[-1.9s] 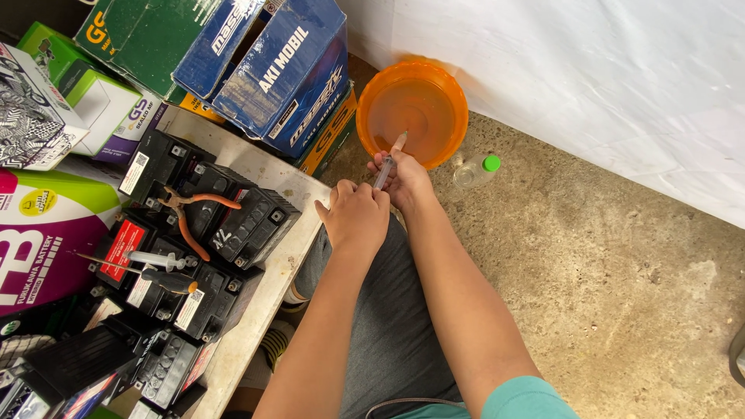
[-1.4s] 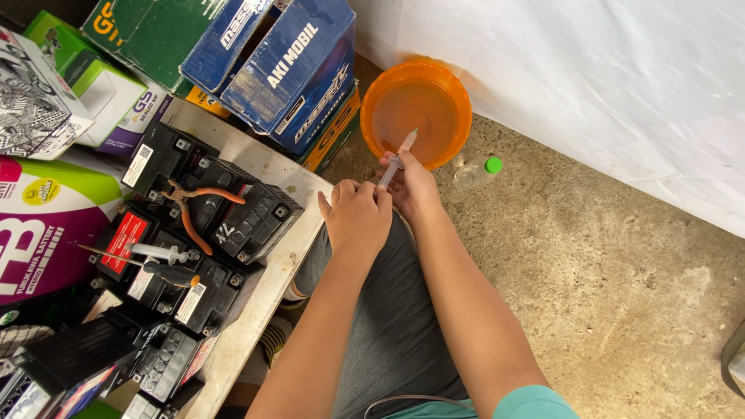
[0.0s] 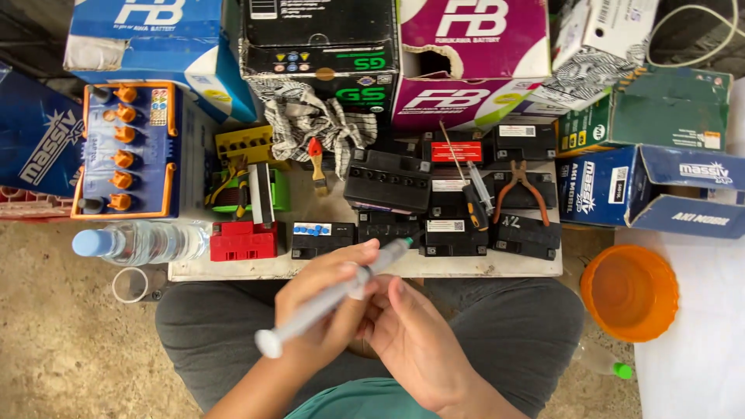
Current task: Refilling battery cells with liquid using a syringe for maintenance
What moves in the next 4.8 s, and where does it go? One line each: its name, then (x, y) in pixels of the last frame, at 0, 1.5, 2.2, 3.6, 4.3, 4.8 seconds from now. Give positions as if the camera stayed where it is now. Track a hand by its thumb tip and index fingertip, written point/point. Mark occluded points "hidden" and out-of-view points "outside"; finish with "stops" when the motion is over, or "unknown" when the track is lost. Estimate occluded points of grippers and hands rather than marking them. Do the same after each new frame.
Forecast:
clear plastic syringe with green needle hub: (343, 291) (281, 117) (292, 121) (310, 127) stops
left hand: (365, 289)/(359, 269) (305, 148)/(191, 72) (311, 143)/(252, 81) (331, 150)/(291, 95) (332, 146)/(295, 100) (333, 143)/(295, 101)
right hand: (397, 283)/(360, 290) (418, 160)/(412, 134) (420, 163)/(412, 138) stops

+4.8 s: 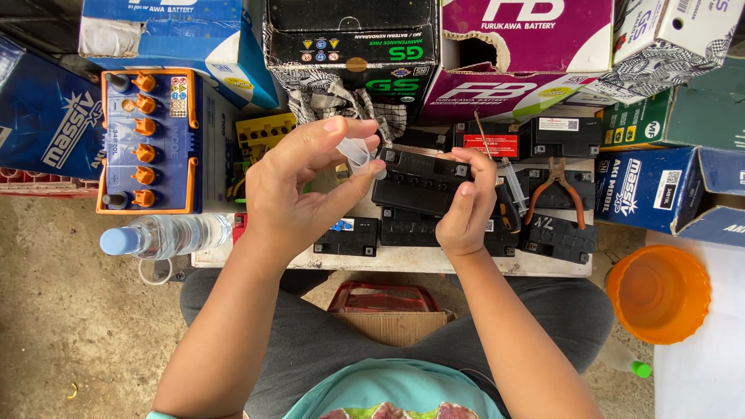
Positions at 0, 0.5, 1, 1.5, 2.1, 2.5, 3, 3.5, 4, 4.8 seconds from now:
clear plastic syringe with green needle hub: (359, 154) (359, 154) (360, 154) (360, 154) (359, 153) (359, 151) (361, 145) (379, 141) (391, 132) (407, 135)
left hand: (376, 166)/(342, 132) (375, 165)/(341, 131) (377, 165)/(344, 131) (376, 163)/(342, 128) (376, 166)/(345, 131) (377, 164)/(345, 127) (374, 156)/(351, 110) (390, 161)/(330, 60) (401, 159)/(332, 42) (412, 164)/(415, 121)
right hand: (469, 186)/(455, 151) (469, 186)/(455, 152) (470, 185)/(455, 152) (469, 186)/(455, 153) (470, 186)/(455, 153) (469, 186)/(454, 153) (468, 184)/(455, 152) (414, 153)/(416, 90) (392, 134)/(395, 116) (406, 101)/(407, 105)

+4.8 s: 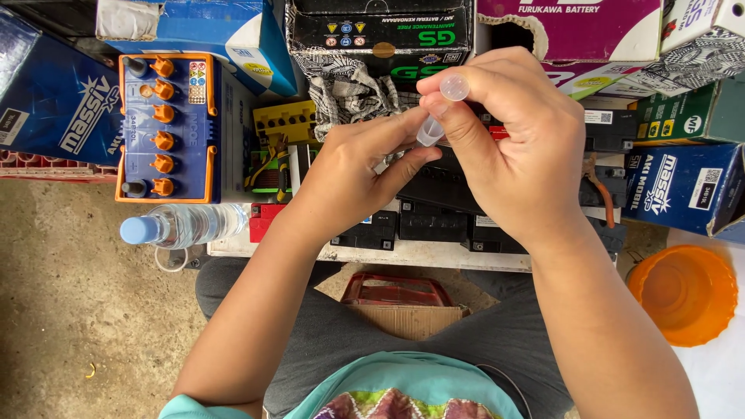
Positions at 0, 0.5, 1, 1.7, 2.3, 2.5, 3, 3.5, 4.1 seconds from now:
clear plastic syringe with green needle hub: (433, 126) (429, 124) (432, 125) (450, 123) (605, 276) (646, 311) (659, 386) (662, 378) (668, 372)
left hand: (435, 157)/(440, 110) (432, 155)/(436, 115) (430, 159)/(435, 120) (441, 154)/(451, 113) (542, 247)/(612, 172) (602, 307)/(605, 265) (700, 383)/(690, 366) (700, 368)/(677, 362) (692, 357)/(675, 357)
right hand: (436, 88)/(436, 92) (438, 73)/(434, 79) (444, 67)/(441, 69) (491, 54)/(480, 53) (565, 260)/(587, 240) (620, 341)/(659, 348) (575, 390)/(664, 385) (605, 408)/(674, 373) (627, 397)/(685, 369)

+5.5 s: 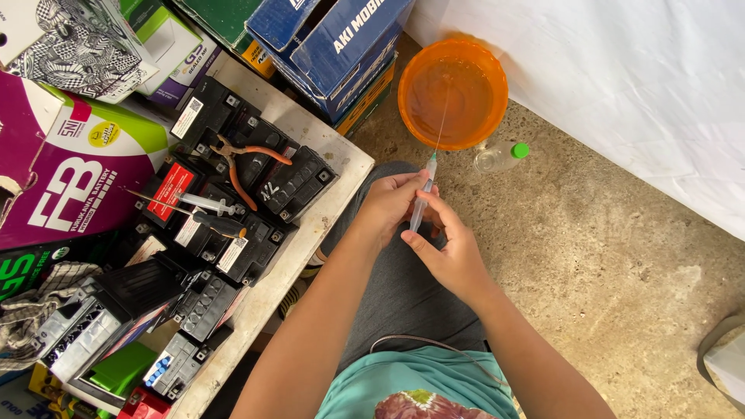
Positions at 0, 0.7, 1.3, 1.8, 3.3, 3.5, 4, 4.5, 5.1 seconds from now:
clear plastic syringe with green needle hub: (424, 193) (420, 193) (374, 214) (161, 342) outside outside outside outside outside
left hand: (429, 169)/(432, 176) (427, 176)/(429, 184) (371, 206)/(385, 201) (148, 413)/(165, 368) (91, 360)/outside (79, 361)/outside (66, 364)/(1, 336) (78, 355)/(16, 329) (66, 368)/(7, 335)
right hand: (405, 233)/(421, 193) (403, 223)/(409, 201) (365, 262)/(370, 230) (179, 395)/(184, 321) outside outside outside outside outside

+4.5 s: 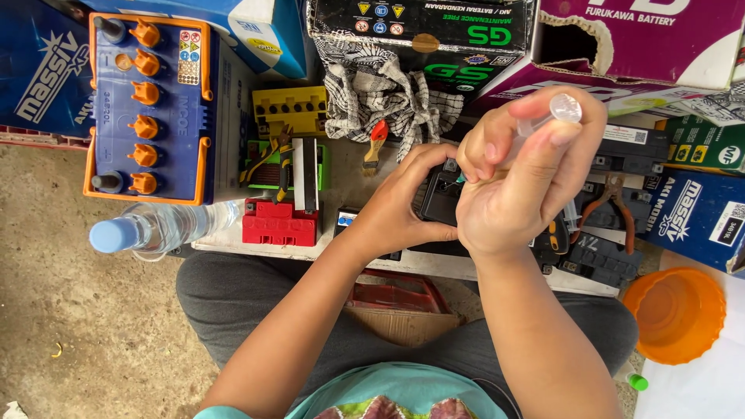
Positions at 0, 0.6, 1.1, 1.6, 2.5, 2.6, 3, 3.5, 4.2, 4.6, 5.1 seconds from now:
clear plastic syringe with green needle hub: (518, 140) (527, 132) (617, 168) (606, 180) (573, 161) (574, 158) (577, 148) (587, 149) (606, 160) (609, 158) (602, 154)
right hand: (565, 126)/(521, 115) (595, 115)/(531, 114) (704, 182)/(655, 124) (666, 181)/(640, 138) (642, 156)/(577, 136) (640, 153)/(582, 134) (650, 138)/(576, 128) (666, 139)/(578, 128) (698, 151)/(597, 141) (704, 150)/(596, 138) (696, 146)/(587, 137)

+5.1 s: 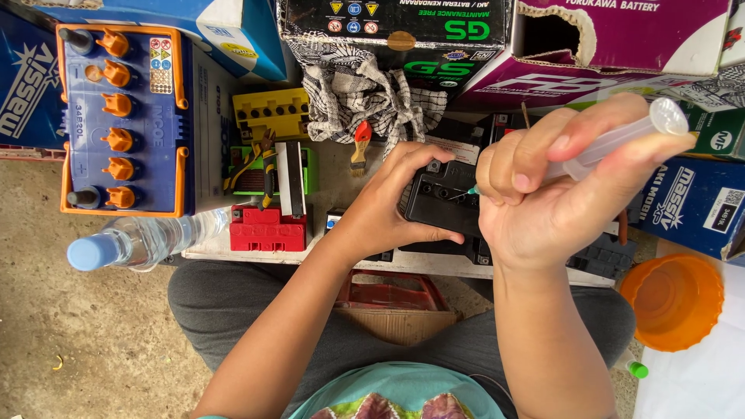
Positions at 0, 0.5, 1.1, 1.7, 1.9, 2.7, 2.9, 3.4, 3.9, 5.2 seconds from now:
clear plastic syringe with green needle hub: (575, 159) (575, 151) (567, 138) (550, 138) (547, 137) (547, 135) (548, 135) (544, 147) (531, 140) (535, 133)
left hand: (458, 245)/(449, 158) (458, 245)/(450, 158) (458, 246)/(449, 161) (457, 247)/(450, 160) (457, 247)/(450, 160) (457, 246)/(450, 160) (457, 246)/(450, 160) (457, 247)/(451, 160) (448, 242)/(450, 149) (484, 189)/(504, 158)
right hand: (668, 152)/(561, 141) (675, 142)/(560, 132) (665, 125)/(550, 117) (649, 121)/(534, 121) (646, 119)/(534, 122) (652, 115)/(534, 120) (648, 114)/(535, 119) (643, 126)/(531, 135) (604, 121)/(520, 121) (604, 99)/(556, 69)

